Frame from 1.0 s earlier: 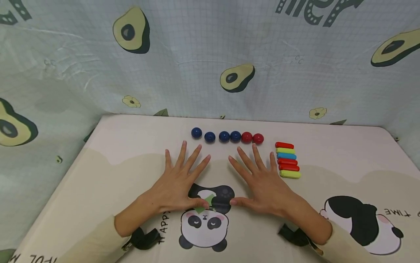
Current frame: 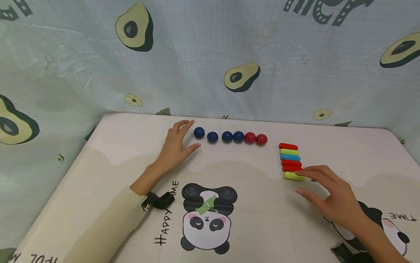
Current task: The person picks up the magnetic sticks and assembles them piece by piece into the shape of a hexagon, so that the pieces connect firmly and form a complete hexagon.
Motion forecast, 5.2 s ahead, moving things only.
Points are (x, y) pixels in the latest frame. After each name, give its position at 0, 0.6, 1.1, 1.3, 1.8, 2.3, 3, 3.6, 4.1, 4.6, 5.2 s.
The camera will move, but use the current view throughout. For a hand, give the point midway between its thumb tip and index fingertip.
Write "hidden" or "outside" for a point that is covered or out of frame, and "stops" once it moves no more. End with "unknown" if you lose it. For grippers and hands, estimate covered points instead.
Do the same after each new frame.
blue magnetic ball: (199, 133) (200, 136) (200, 138) (199, 138) (198, 138) (192, 142) (208, 168) (223, 182) (222, 182) (220, 181) (214, 182)
yellow-green magnetic stick: (294, 176) (294, 176) (294, 177) (295, 179) (296, 185) (297, 184) (272, 180) (249, 178) (244, 182) (237, 181) (231, 176)
left hand: (194, 134) (198, 141) (198, 145) (198, 143) (198, 141) (195, 142) (209, 168) (224, 181) (225, 182) (226, 180) (227, 177)
right hand: (294, 183) (301, 186) (293, 183) (294, 183) (294, 186) (296, 185) (270, 182) (247, 180) (241, 183) (236, 181) (236, 155)

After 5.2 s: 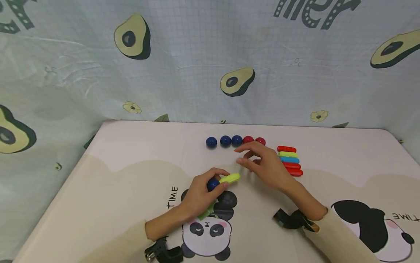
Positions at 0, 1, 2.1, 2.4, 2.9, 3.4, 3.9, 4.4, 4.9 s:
blue magnetic ball: (213, 185) (211, 185) (211, 186) (211, 186) (211, 187) (211, 187) (211, 188) (213, 203) (210, 209)
yellow-green magnetic stick: (230, 178) (227, 178) (227, 179) (227, 179) (228, 180) (227, 180) (227, 181) (225, 185) (219, 193)
red magnetic ball: (260, 141) (259, 142) (253, 156) (250, 163) (246, 168) (244, 171) (241, 172) (235, 174) (227, 176)
right hand: (234, 158) (251, 147) (249, 156) (246, 163) (243, 168) (239, 172) (238, 173) (233, 174) (237, 171)

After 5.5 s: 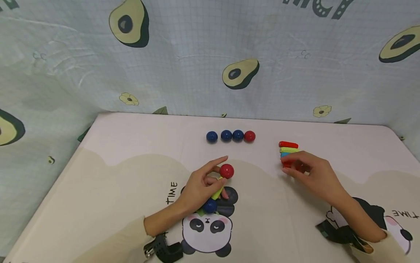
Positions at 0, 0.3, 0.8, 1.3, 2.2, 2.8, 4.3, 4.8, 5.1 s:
blue magnetic ball: (210, 206) (209, 205) (209, 206) (209, 207) (209, 207) (209, 207) (203, 213) stops
yellow-green magnetic stick: (219, 190) (217, 190) (217, 190) (217, 191) (217, 191) (216, 191) (206, 197) stops
red magnetic ball: (226, 171) (225, 170) (224, 170) (224, 170) (225, 171) (224, 171) (208, 172) stops
red magnetic stick: (299, 170) (299, 170) (295, 169) (296, 172) (279, 162) (249, 162) (224, 164) stops
right hand: (281, 168) (295, 170) (296, 171) (294, 174) (277, 165) (248, 164) (232, 151) (250, 136) (252, 135)

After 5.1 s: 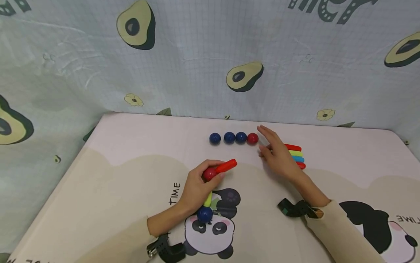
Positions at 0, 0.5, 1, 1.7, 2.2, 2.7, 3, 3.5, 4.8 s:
blue magnetic ball: (205, 215) (205, 215) (205, 215) (205, 215) (204, 215) (204, 215) (204, 215) (217, 233) (225, 236)
yellow-green magnetic stick: (208, 199) (208, 198) (208, 198) (208, 199) (207, 198) (207, 198) (207, 198) (215, 211) (217, 213)
red magnetic ball: (210, 174) (210, 174) (210, 174) (210, 175) (207, 174) (208, 174) (208, 174) (215, 193) (212, 196)
red magnetic stick: (226, 166) (227, 167) (228, 167) (227, 167) (224, 165) (224, 165) (224, 165) (225, 175) (220, 177)
red magnetic ball: (253, 139) (253, 139) (253, 142) (253, 148) (244, 151) (240, 156) (240, 157) (236, 163) (228, 161)
right hand: (255, 138) (252, 141) (250, 145) (249, 148) (242, 152) (237, 158) (237, 158) (234, 163) (276, 163)

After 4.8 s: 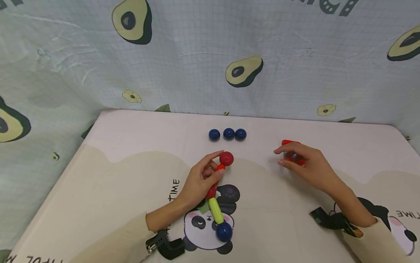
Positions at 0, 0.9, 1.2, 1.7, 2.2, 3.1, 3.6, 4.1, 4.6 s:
red magnetic stick: (297, 161) (295, 161) (295, 163) (294, 162) (280, 160) (247, 161) (243, 160) stops
right hand: (275, 159) (296, 165) (295, 166) (294, 165) (280, 162) (246, 163) (242, 162) stops

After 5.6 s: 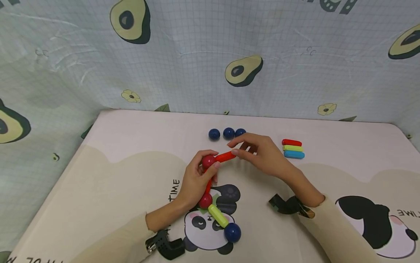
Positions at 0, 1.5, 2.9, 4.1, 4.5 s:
blue magnetic ball: (232, 233) (234, 235) (236, 232) (238, 238) (240, 237)
yellow-green magnetic stick: (219, 216) (218, 220) (219, 218) (220, 225) (221, 226)
red magnetic ball: (205, 200) (203, 206) (203, 205) (203, 212) (204, 213)
red magnetic stick: (209, 185) (205, 189) (205, 189) (204, 196) (204, 196)
red magnetic ball: (209, 162) (204, 166) (203, 166) (203, 170) (203, 171)
red magnetic stick: (226, 156) (221, 159) (220, 158) (218, 164) (218, 164)
blue magnetic ball: (241, 132) (245, 143) (236, 152) (233, 156) (233, 156)
right hand: (229, 150) (241, 144) (234, 151) stops

